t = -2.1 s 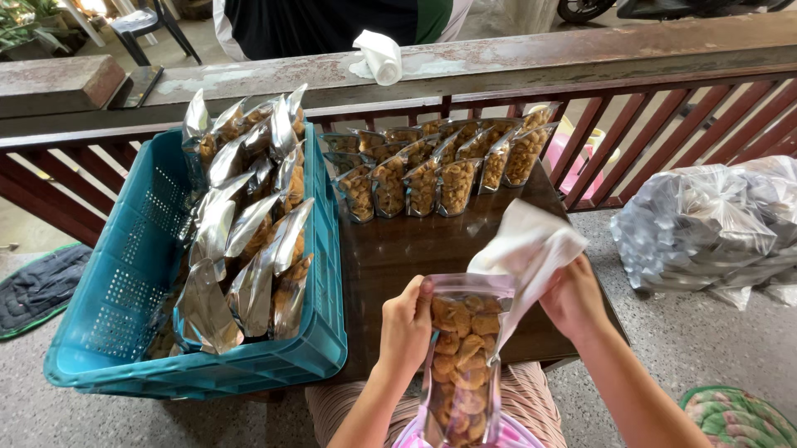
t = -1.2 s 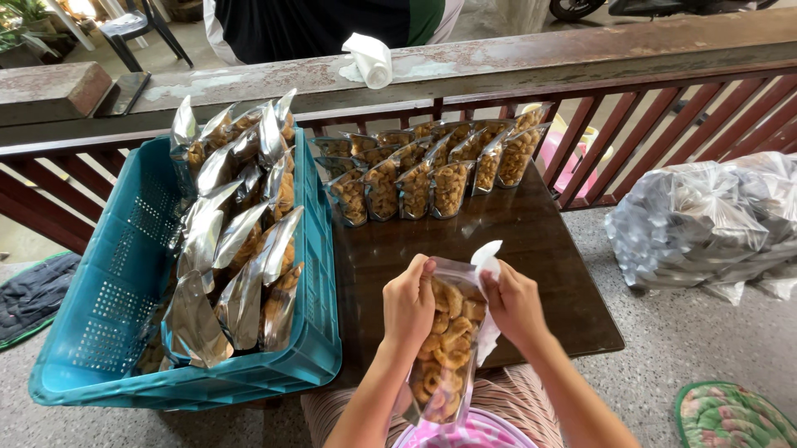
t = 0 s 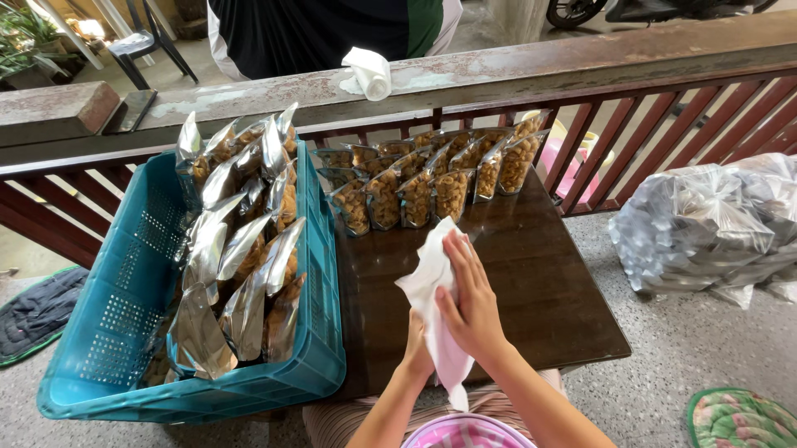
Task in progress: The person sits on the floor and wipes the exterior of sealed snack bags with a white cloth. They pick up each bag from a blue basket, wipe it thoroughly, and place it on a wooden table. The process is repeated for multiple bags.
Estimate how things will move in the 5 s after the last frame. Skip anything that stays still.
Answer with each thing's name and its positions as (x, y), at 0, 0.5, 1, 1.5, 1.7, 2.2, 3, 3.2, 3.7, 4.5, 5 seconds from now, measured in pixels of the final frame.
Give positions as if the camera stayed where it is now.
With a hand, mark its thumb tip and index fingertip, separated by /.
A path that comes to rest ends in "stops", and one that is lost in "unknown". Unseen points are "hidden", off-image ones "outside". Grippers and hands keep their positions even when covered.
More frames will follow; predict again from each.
white cloth: (436, 299) (412, 318) (431, 308) (447, 339) (469, 336) (457, 322) (457, 335) (489, 336) (511, 295) (502, 288) (455, 274)
foil-backed snack bag: (430, 311) (404, 267) (419, 265) (402, 267) (425, 271) (445, 272) (444, 250) (468, 253) (503, 208) (475, 192) (475, 192)
left hand: (429, 297)/(451, 269) (388, 282)/(409, 260) (426, 293)/(415, 264) (368, 285)/(407, 261) (385, 268)/(401, 252) (414, 263)/(429, 245) (426, 249)/(434, 239) (443, 236)/(457, 227) (492, 199)/(486, 193) (494, 225)/(495, 237) (414, 202)/(420, 215)
right hand: (443, 284)/(447, 242) (422, 308)/(428, 271) (434, 308)/(458, 264) (454, 328)/(470, 290) (485, 315)/(474, 306) (456, 345)/(452, 315) (482, 318)/(480, 307) (516, 295)/(519, 280) (511, 214)/(516, 196) (515, 238)/(511, 222) (484, 257)/(471, 255)

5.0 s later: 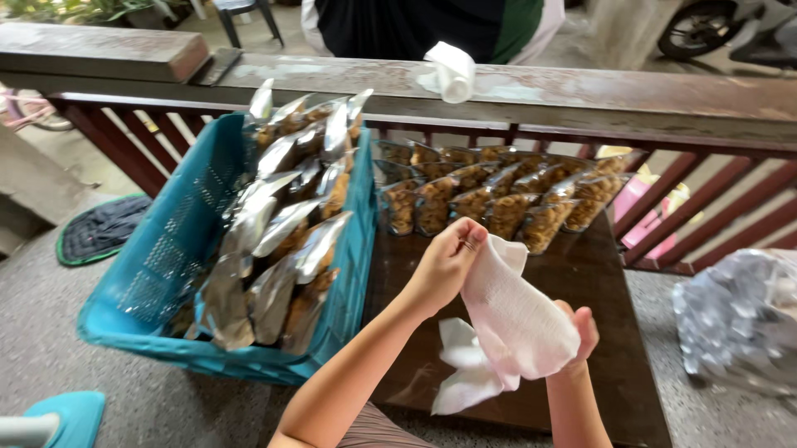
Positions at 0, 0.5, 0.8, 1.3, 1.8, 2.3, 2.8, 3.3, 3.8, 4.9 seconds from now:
white cloth: (508, 317) (423, 316) (374, 267) (323, 193) (326, 186) (367, 237) (571, 366) (563, 414) (493, 423) (475, 413)
foil-backed snack bag: (259, 119) (259, 119) (259, 119) (264, 123) (267, 121) (255, 201) (448, 408) (468, 432) (445, 427) (456, 443)
left hand: (483, 231)/(485, 246) (344, 231)/(345, 233) (291, 203)/(292, 197) (257, 138)/(249, 131) (247, 128)/(247, 128) (141, 110)/(150, 114) (434, 326)/(441, 310) (491, 354)/(485, 363) (476, 365)/(470, 349) (457, 360)/(478, 342)
right hand: (543, 303)/(528, 296) (435, 271)/(426, 272) (325, 199)/(335, 187) (263, 140)/(254, 99) (276, 123)/(273, 115) (378, 225)/(409, 234) (646, 373)/(604, 331) (601, 377)/(575, 367) (515, 445)/(493, 385) (481, 383)/(476, 354)

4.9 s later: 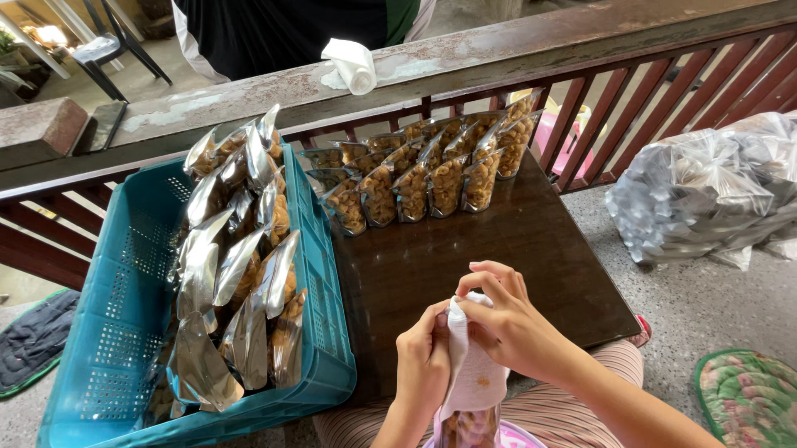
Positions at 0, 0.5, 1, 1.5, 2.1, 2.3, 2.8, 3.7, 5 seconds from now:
white cloth: (471, 363) (465, 358) (472, 353) (534, 257) (448, 321) (463, 321) (459, 316) (496, 302) (439, 277)
foil-backed snack bag: (463, 398) (453, 399) (444, 383) (458, 373) (444, 381) (436, 374) (450, 377) (467, 318) (447, 315)
left hand: (441, 324)/(455, 301) (438, 316)/(450, 305) (422, 313)/(439, 319) (421, 300)/(429, 311) (427, 304)/(433, 287) (425, 291)/(428, 296) (439, 297)/(445, 287) (421, 248)/(431, 259) (420, 291)/(433, 260)
right hand: (468, 336)/(456, 312) (461, 340)/(455, 316) (477, 333)/(480, 312) (568, 245)/(549, 237) (452, 314)/(445, 296) (470, 313)/(470, 293) (461, 306)/(455, 282) (506, 290)/(478, 289) (434, 306)/(432, 286)

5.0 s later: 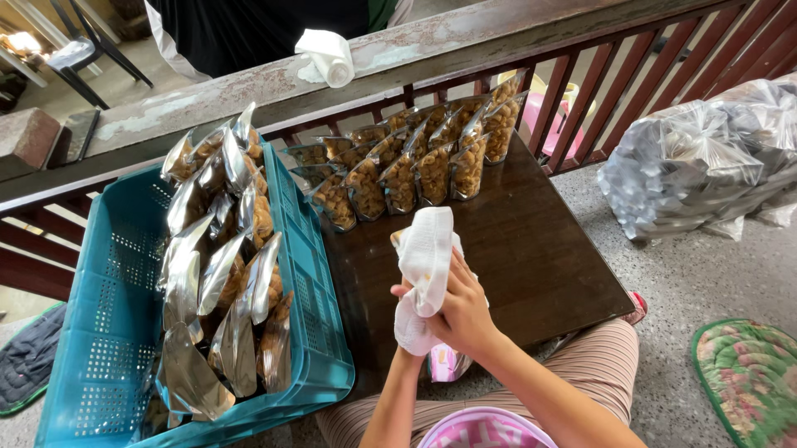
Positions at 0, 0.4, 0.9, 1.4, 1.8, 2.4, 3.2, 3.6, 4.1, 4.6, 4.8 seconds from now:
white cloth: (426, 274) (432, 287) (436, 281) (466, 315) (430, 301) (435, 283) (509, 299) (516, 248) (502, 245) (482, 230) (464, 237)
foil-backed snack bag: (438, 311) (404, 266) (399, 259) (399, 266) (406, 248) (406, 258) (509, 221) (515, 165) (486, 156) stops
left hand: (409, 289)/(421, 256) (394, 284)/(409, 261) (402, 287)/(404, 264) (359, 256)/(382, 259) (377, 255)/(417, 247) (395, 271)/(400, 257) (503, 211)/(497, 195) (509, 168)/(496, 180) (488, 196)/(478, 190) (486, 211)/(485, 207) (468, 204)/(461, 194)
right hand: (423, 304)/(419, 283) (421, 303)/(426, 282) (425, 301)/(437, 276) (466, 304)/(457, 286) (441, 343)/(417, 313) (418, 296)/(431, 280) (505, 238)/(508, 214) (511, 177)/(512, 158) (490, 181)/(500, 165) (490, 235)/(483, 204) (497, 242)/(469, 224)

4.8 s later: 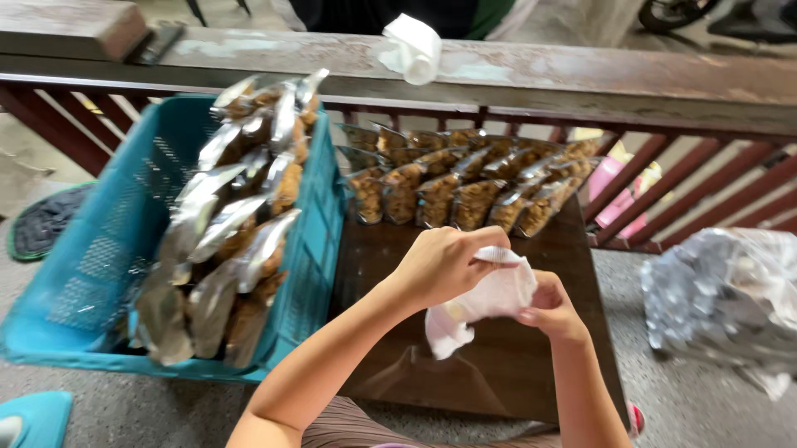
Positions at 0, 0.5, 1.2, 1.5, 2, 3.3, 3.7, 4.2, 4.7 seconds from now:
white cloth: (486, 296) (386, 314) (363, 258) (334, 251) (302, 181) (518, 389) (561, 380) (530, 344) (465, 354)
foil-backed snack bag: (235, 97) (235, 97) (221, 112) (217, 115) (202, 112) (435, 428) (437, 427) (430, 421) (438, 437)
left hand: (504, 265)/(499, 251) (337, 238)/(326, 234) (221, 129)/(219, 127) (217, 135)/(213, 130) (178, 92)/(181, 94) (449, 337)/(444, 344) (453, 342)/(449, 340) (452, 327)/(442, 334) (446, 338)/(461, 336)
right hand: (520, 313)/(496, 281) (395, 263)/(372, 251) (363, 235)/(358, 209) (340, 212)/(334, 188) (237, 112)/(256, 76) (513, 379)/(524, 357) (543, 390)/(555, 361) (532, 361)/(530, 346) (472, 349)/(479, 342)

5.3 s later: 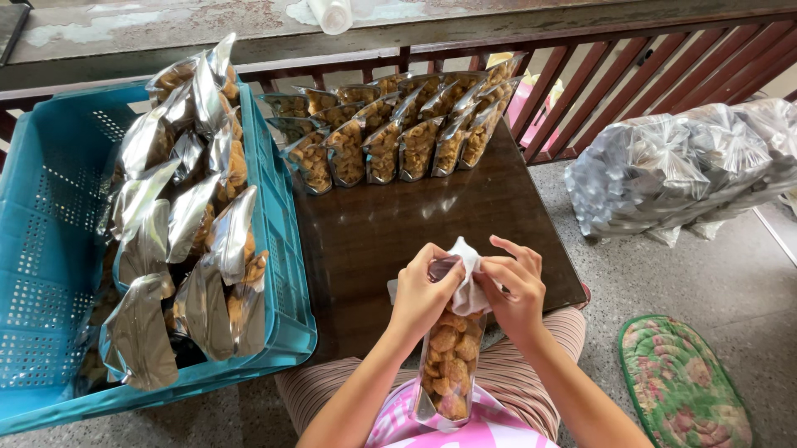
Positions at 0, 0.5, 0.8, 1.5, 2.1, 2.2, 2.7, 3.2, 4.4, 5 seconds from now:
white cloth: (467, 276) (469, 279) (465, 273) (484, 274) (490, 268) (494, 274) (454, 258) (451, 256) (510, 227) (443, 210)
foil-backed snack bag: (451, 348) (451, 345) (452, 345) (455, 338) (452, 339) (456, 337) (465, 339) (461, 340) (464, 246) (433, 272)
left hand: (461, 264)/(451, 265) (456, 268)/(456, 260) (452, 260)/(461, 261) (449, 254)/(458, 259) (435, 252)/(447, 266) (443, 256)/(446, 265) (451, 281)/(454, 266) (444, 274)/(453, 262) (470, 264)/(441, 228) (396, 262)/(419, 238)
right hand: (478, 272)/(480, 269) (473, 283)/(472, 266) (471, 267)/(459, 259) (491, 279)/(487, 267) (494, 285)/(493, 271) (494, 287)/(501, 270) (486, 285)/(485, 266) (478, 289)/(468, 268) (503, 226)/(496, 226) (442, 246)/(434, 224)

